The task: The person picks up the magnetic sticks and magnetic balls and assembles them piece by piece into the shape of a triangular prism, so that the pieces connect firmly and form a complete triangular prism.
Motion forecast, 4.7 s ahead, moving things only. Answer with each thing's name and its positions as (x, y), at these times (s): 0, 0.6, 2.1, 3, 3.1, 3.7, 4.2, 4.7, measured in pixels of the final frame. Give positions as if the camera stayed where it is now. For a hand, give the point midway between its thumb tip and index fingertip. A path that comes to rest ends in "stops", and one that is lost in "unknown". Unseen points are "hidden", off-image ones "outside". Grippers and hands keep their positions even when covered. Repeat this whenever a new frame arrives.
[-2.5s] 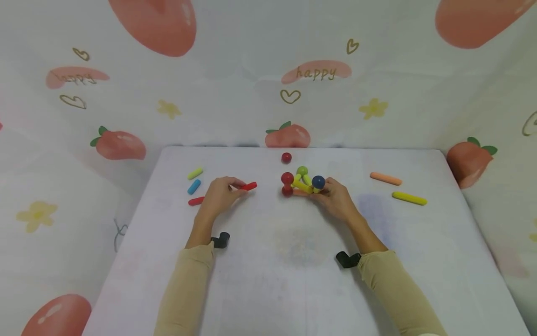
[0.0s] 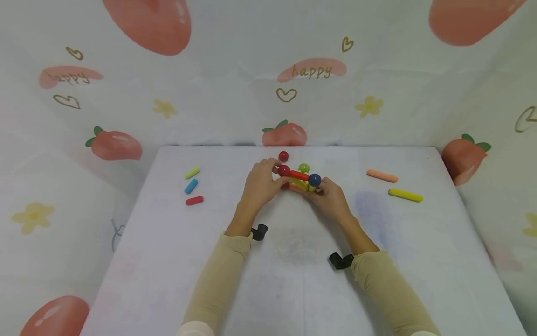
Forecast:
short red magnetic stick: (300, 175) (296, 176) (310, 170) stops
short red magnetic stick: (194, 201) (194, 201) (194, 201) (224, 193) (246, 192) (305, 200) (307, 201) (311, 202)
left hand: (284, 173) (282, 183) (239, 182) (224, 194) (245, 195) (307, 203) (308, 205) (286, 184)
right hand: (305, 195) (309, 176) (319, 185) stops

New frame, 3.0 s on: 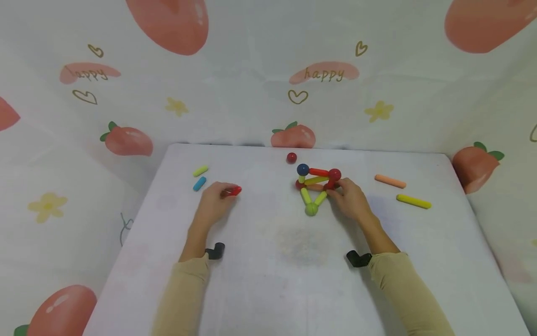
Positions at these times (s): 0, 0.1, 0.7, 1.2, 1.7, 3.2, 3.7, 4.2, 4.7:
short red magnetic stick: (233, 191) (255, 191) (313, 201) (315, 203) (319, 204) stops
red magnetic ball: (292, 158) (292, 158) (292, 158) (292, 158) (292, 158) (319, 191) stops
left hand: (232, 192) (253, 194) (315, 204) (315, 207) (294, 185) (319, 193) (323, 196) (311, 193) (300, 183)
right hand: (327, 189) (327, 189) (328, 188) (329, 188) (328, 186) (328, 186) (329, 186) (332, 186) (317, 210)

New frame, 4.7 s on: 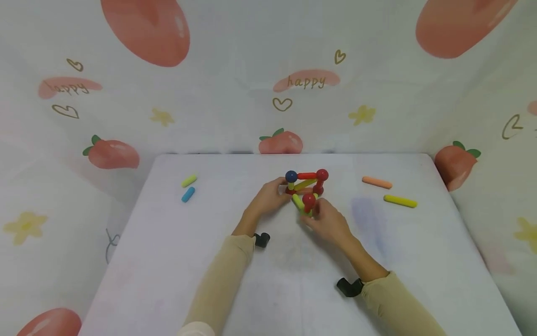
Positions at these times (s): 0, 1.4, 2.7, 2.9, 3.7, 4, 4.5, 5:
magnetic stick-and-ball structure: (306, 189) (299, 188) (299, 189) (299, 189) (296, 189) stops
short red magnetic stick: (307, 175) (290, 178) stops
short red magnetic stick: (308, 208) (314, 195) (314, 194) (314, 195) hidden hidden hidden hidden
red magnetic ball: (309, 200) (316, 187) (316, 186) (316, 186) (314, 185) hidden hidden hidden
long yellow magnetic stick: (400, 201) (400, 201) (364, 180) (344, 172) (300, 179) (300, 189) stops
left hand: (289, 189) (285, 206) stops
right hand: (306, 215) (369, 189) (365, 184) (344, 174) (298, 180) (295, 190) (298, 193) (298, 194)

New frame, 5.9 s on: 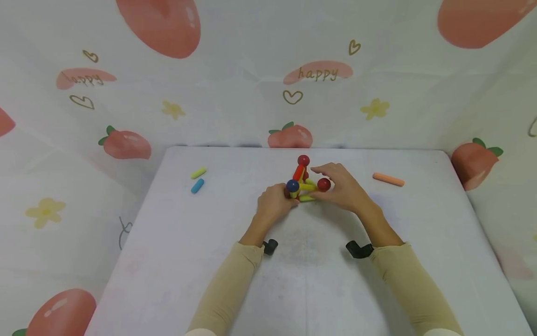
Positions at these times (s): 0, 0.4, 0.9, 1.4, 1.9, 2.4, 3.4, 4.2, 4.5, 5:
short blue magnetic stick: (198, 186) (198, 186) (198, 186) (198, 186) (198, 186) (197, 185) (291, 169) (309, 178) stops
left hand: (292, 201) (292, 200) (293, 201) (293, 196) (243, 183) (191, 185) (284, 172) (305, 179) stops
right hand: (309, 185) (317, 195) stops

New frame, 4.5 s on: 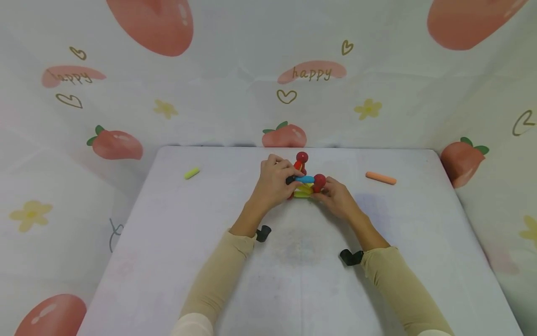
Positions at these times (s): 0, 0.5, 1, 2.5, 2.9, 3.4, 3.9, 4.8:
short red magnetic stick: (298, 165) (298, 165) (298, 166) (310, 168) (310, 167) (310, 167) (304, 164) (310, 166)
short red magnetic stick: (317, 189) (318, 189) (308, 196) (288, 189) stops
red magnetic ball: (320, 180) (320, 180) (311, 188) (289, 182) stops
short blue magnetic stick: (305, 179) (305, 180) (297, 179) (294, 169) stops
long orange magnetic stick: (381, 177) (381, 177) (381, 177) hidden (374, 176) (358, 161) (311, 167) (303, 183)
left hand: (300, 180) (299, 180) (284, 172) (288, 193) stops
right hand: (311, 195) (311, 195) (310, 201) (360, 173) (372, 177) (359, 165) (309, 167) (301, 184)

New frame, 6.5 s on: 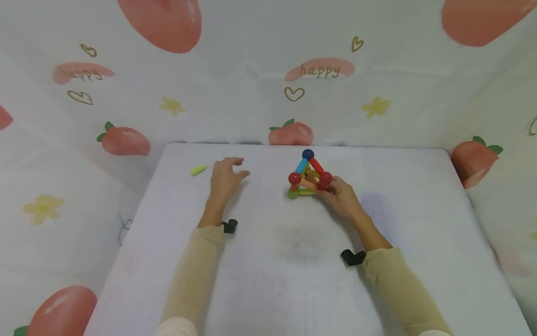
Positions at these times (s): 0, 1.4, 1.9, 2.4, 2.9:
short lime-green magnetic stick: (198, 170) (267, 155) (312, 173) stops
left hand: (243, 167) (262, 156) (307, 175) stops

